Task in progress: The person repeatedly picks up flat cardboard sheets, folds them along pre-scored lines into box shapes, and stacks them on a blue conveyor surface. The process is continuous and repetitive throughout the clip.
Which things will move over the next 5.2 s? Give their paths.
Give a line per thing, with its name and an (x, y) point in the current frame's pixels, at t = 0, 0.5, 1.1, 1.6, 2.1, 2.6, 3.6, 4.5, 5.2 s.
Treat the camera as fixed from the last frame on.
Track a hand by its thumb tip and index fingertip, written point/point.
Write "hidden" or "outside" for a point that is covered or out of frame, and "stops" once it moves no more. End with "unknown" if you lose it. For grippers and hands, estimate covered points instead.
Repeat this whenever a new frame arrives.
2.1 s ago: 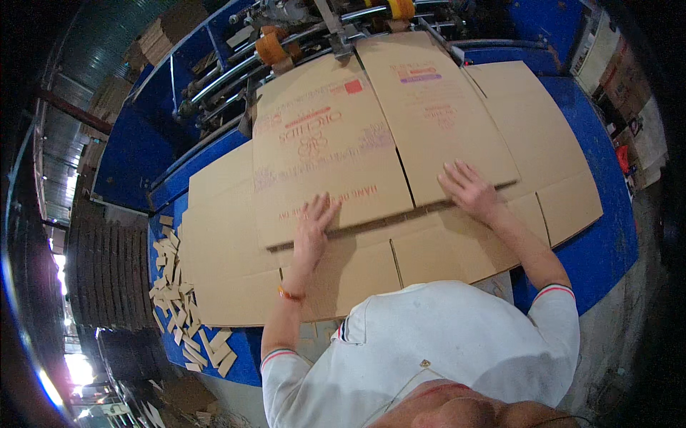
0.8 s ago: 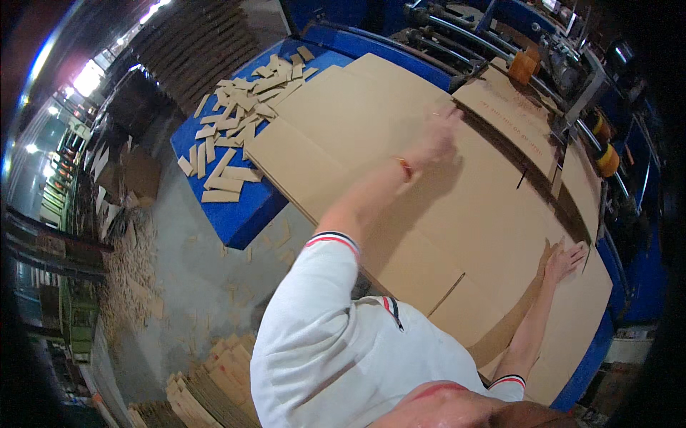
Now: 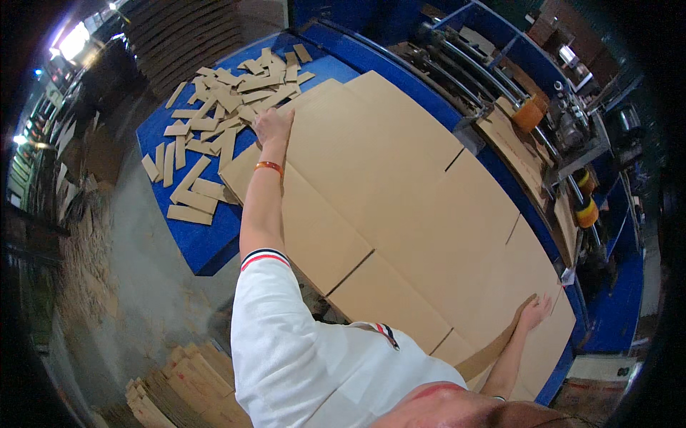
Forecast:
printed cardboard box blank: (413, 219) (408, 224) (454, 263) (482, 292) (476, 291) (479, 296) (482, 264) (524, 186) (532, 168)
printed cardboard box blank: hidden hidden hidden hidden hidden (354, 299) (354, 299) (354, 299) (430, 254)
left hand: (293, 112)/(273, 113) (286, 118)/(273, 116) (266, 175)/(242, 172) (236, 152)/(235, 151) (237, 167)/(238, 147) (322, 173)/(328, 156) (392, 268)/(426, 275) (399, 185)/(397, 160) (306, 133)/(279, 117)
right hand: (539, 298)/(547, 295) (532, 314)/(541, 312) (489, 395)/(497, 405) (490, 423)/(491, 422) (490, 419)/(487, 422) outside (454, 355)/(466, 342) (539, 281)/(554, 282) (493, 395)/(499, 400)

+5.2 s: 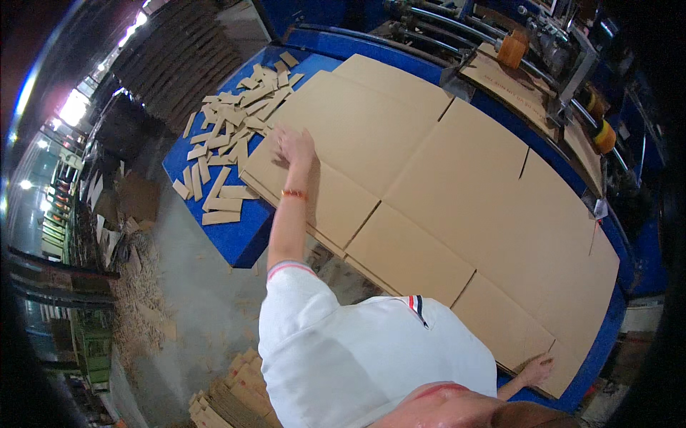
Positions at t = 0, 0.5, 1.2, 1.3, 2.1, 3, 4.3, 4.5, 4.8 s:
printed cardboard box blank: (439, 203) (423, 185) (461, 210) (459, 210) (507, 244) (515, 212) (522, 162) (525, 152) (540, 122)
left hand: (305, 126)/(278, 120) (298, 107)/(280, 109) (290, 162)/(268, 153) (285, 168)/(260, 159) (286, 159)/(283, 143) (415, 243)/(447, 244) (458, 167)/(476, 158) (473, 151)/(483, 138) (434, 132)/(432, 111)
right hand: (546, 352)/(554, 358) (542, 367)/(548, 372) (550, 383)/(556, 379) (551, 385)/(556, 381) (540, 399)/(547, 400) (518, 323)/(526, 302) (551, 252)/(564, 238) (560, 230)/(572, 220) (568, 220)/(581, 213)

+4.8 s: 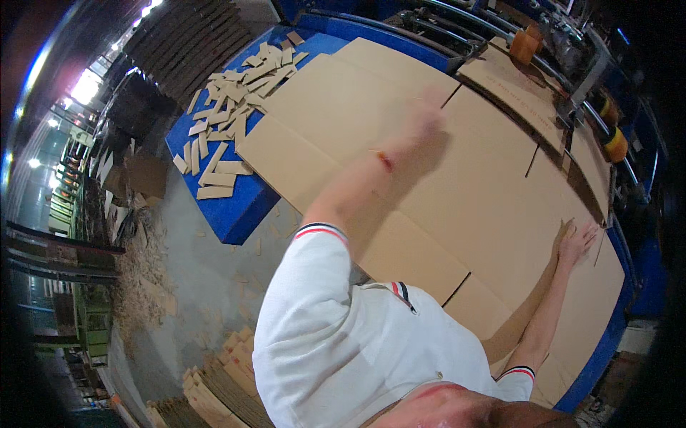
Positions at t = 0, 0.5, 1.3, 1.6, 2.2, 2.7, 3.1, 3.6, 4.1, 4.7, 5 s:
printed cardboard box blank: (547, 112) (533, 85) (533, 85) (533, 85) hidden hidden hidden hidden hidden hidden hidden
printed cardboard box blank: (450, 193) (438, 173) (432, 169) (431, 172) (428, 177) (448, 187) (477, 196) (490, 206) (508, 219) (519, 206) (525, 188)
left hand: (431, 114)/(430, 92) (278, 99)/(268, 100) (280, 85)/(261, 95) (283, 91)/(266, 99) (278, 100)/(262, 98) (283, 153)/(253, 150) (233, 149)/(230, 144) (267, 141)/(260, 125) (334, 143)/(332, 144) (393, 226)/(428, 224) (412, 192)/(445, 191)
right hand: (572, 218)/(587, 213) (574, 224)/(584, 221) (574, 229)/(579, 226) (576, 232)/(581, 231) (578, 237)/(582, 236) (534, 379)/(539, 381) (539, 380)/(539, 380) (541, 400)/(541, 392) (535, 377)/(545, 381) (500, 313)/(509, 298) (509, 286)/(522, 267)

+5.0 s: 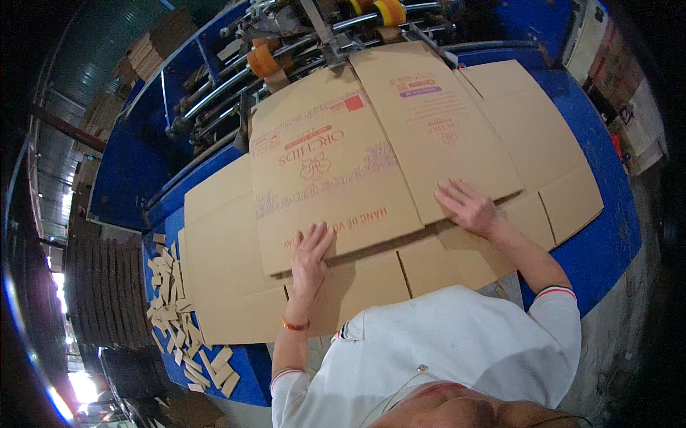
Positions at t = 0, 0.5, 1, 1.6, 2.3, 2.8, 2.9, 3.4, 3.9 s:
printed cardboard box blank: (375, 150) (355, 117) (328, 68) (328, 68) (328, 68) hidden hidden hidden hidden
printed cardboard box blank: (386, 262) (386, 262) (386, 262) (333, 225) (376, 213) (381, 214) (380, 208) (379, 166) (339, 101)
left hand: (318, 255)/(332, 229) (300, 195)/(309, 172) (235, 283)/(219, 287) (216, 333)/(210, 332) (215, 309)/(205, 304) (296, 282)/(285, 261) (317, 280)/(319, 256) (330, 263)/(349, 237) (310, 175)/(309, 155)
right hand: (453, 213)/(441, 193) (428, 144)/(415, 127) (460, 138)/(460, 119) (579, 195)/(584, 194) (593, 230)/(591, 224) (534, 194)/(537, 174) (517, 207)/(517, 185) (444, 238)/(435, 216) (412, 124)/(410, 102)

